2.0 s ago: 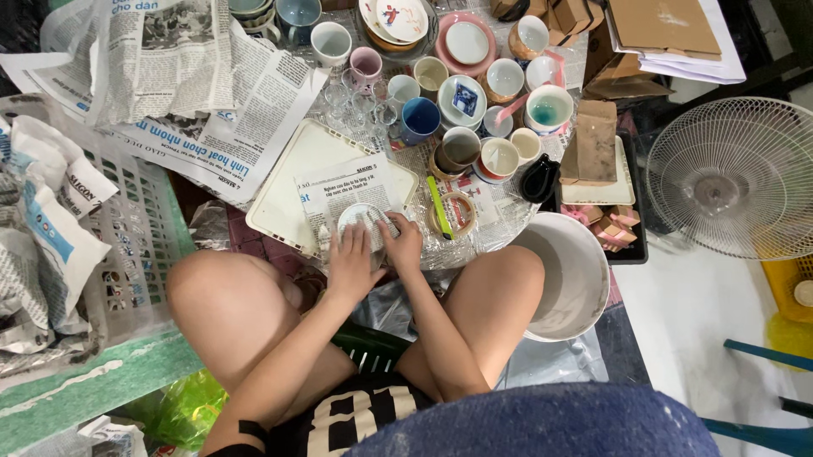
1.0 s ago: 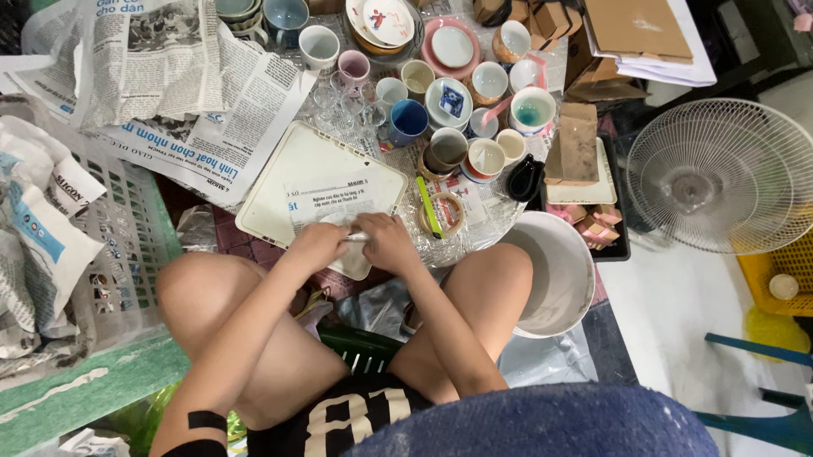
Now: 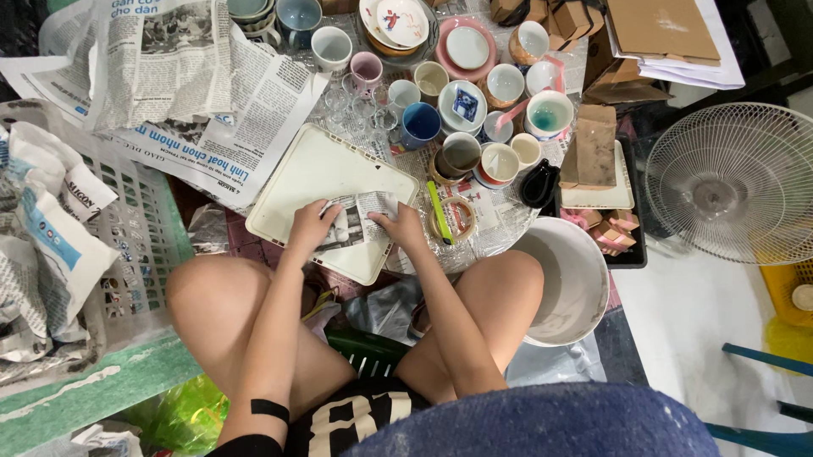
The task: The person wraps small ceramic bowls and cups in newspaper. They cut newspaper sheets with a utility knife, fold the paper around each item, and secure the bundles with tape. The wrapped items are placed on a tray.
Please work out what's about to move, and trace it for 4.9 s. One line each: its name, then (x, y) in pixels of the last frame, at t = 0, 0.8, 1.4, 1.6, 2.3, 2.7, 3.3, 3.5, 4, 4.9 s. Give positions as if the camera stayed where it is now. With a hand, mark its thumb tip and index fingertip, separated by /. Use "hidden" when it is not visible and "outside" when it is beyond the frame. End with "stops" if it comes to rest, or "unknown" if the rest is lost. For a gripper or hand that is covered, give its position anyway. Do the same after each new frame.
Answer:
small newspaper sheet with blue headline: (356, 217) (357, 225) (356, 205) (351, 214) (358, 211) (361, 217) (361, 227) (361, 227) (361, 238) (351, 242)
left hand: (340, 206)/(332, 211) (366, 242)/(347, 222) (351, 221)/(354, 210) (359, 243)/(362, 225) (377, 255)/(362, 216) (369, 242)/(366, 222) (371, 255)/(372, 231) (377, 253)/(375, 233) (367, 211)/(363, 202) (350, 215)/(348, 193)
right hand: (370, 216)/(386, 210) (370, 219)/(399, 187) (390, 222)/(400, 191) (377, 230)/(378, 203) (388, 210)/(410, 196) (386, 221)/(417, 212) (380, 214)/(379, 209) (382, 214)/(383, 207) (373, 219)/(377, 203) (367, 229)/(364, 216)

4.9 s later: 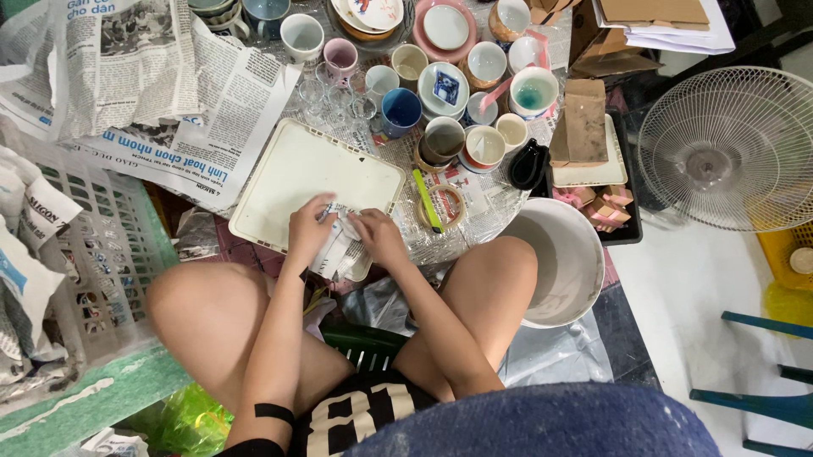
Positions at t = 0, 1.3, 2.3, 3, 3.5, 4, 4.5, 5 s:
small newspaper sheet with blue headline: (338, 241) (343, 249) (347, 250) (351, 236) (354, 230) (353, 207) (361, 210) (354, 225)
left hand: (335, 214)/(331, 191) (333, 219)/(329, 215) (334, 224)/(335, 212) (334, 228)/(334, 204) (331, 221)/(337, 200) (328, 214)/(320, 212) (344, 220)/(333, 194) (339, 210)/(338, 207)
right hand: (353, 227)/(350, 214) (359, 224)/(352, 207) (355, 221)/(356, 210) (361, 217)/(366, 208) (370, 216)/(378, 200) (380, 200)/(405, 184) (366, 210)/(370, 200) (360, 213)/(363, 209)

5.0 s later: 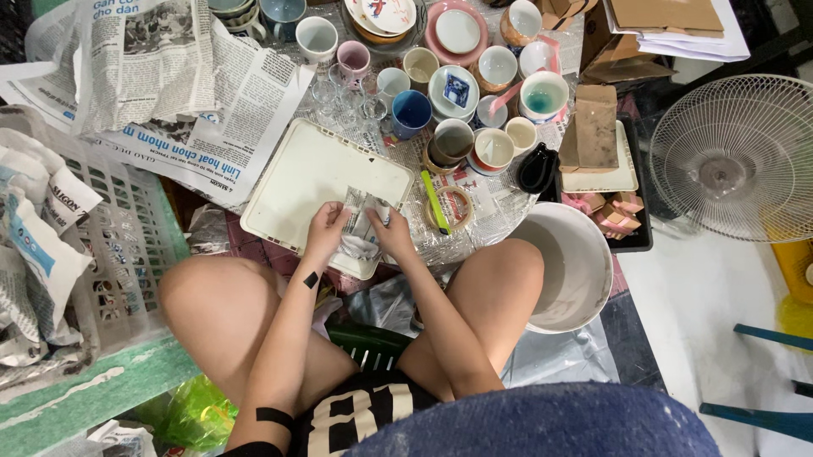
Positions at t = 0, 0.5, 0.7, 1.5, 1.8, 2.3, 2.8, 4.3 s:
small newspaper sheet with blue headline: (362, 226) (358, 233) (354, 234) (357, 242) (358, 244) (342, 220) (356, 225) (355, 223)
left hand: (348, 210)/(347, 208) (344, 214)/(347, 207) (339, 214)/(339, 216) (355, 221)/(351, 211) (353, 220)/(355, 207) (321, 206)/(322, 199) (337, 216)/(336, 210) (340, 213)/(347, 209)
right hand: (368, 214)/(372, 211) (367, 214)/(373, 200) (365, 227)/(361, 216) (362, 229)/(359, 211) (361, 228)/(361, 216) (366, 248)/(344, 226) (362, 224)/(367, 219) (339, 245)/(364, 195)

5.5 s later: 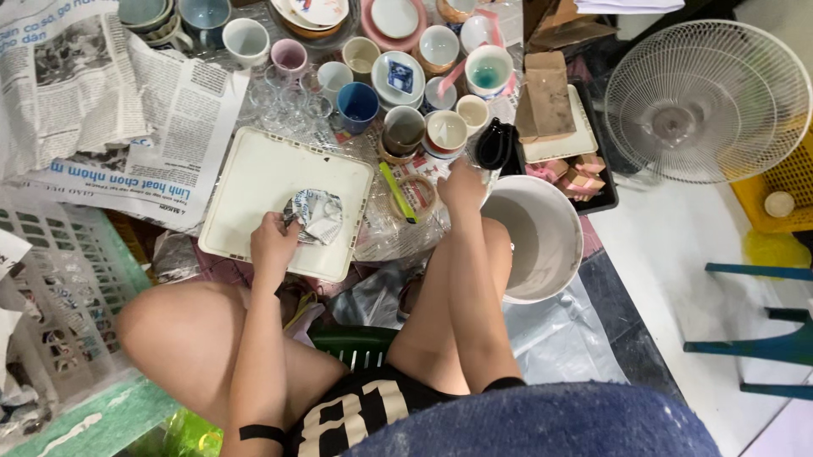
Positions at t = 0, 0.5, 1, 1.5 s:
small newspaper sheet with blue headline: (315, 216) (312, 214) (311, 211) (288, 213)
roll of masking tape: (413, 199) (413, 194) (426, 176) (351, 214)
left hand: (296, 223)/(282, 220) (284, 214)/(267, 206) (296, 209)/(276, 192) (336, 222)/(330, 199)
right hand: (437, 177)/(453, 162) (419, 182)/(439, 169) (438, 171)/(448, 156) (373, 227)/(378, 202)

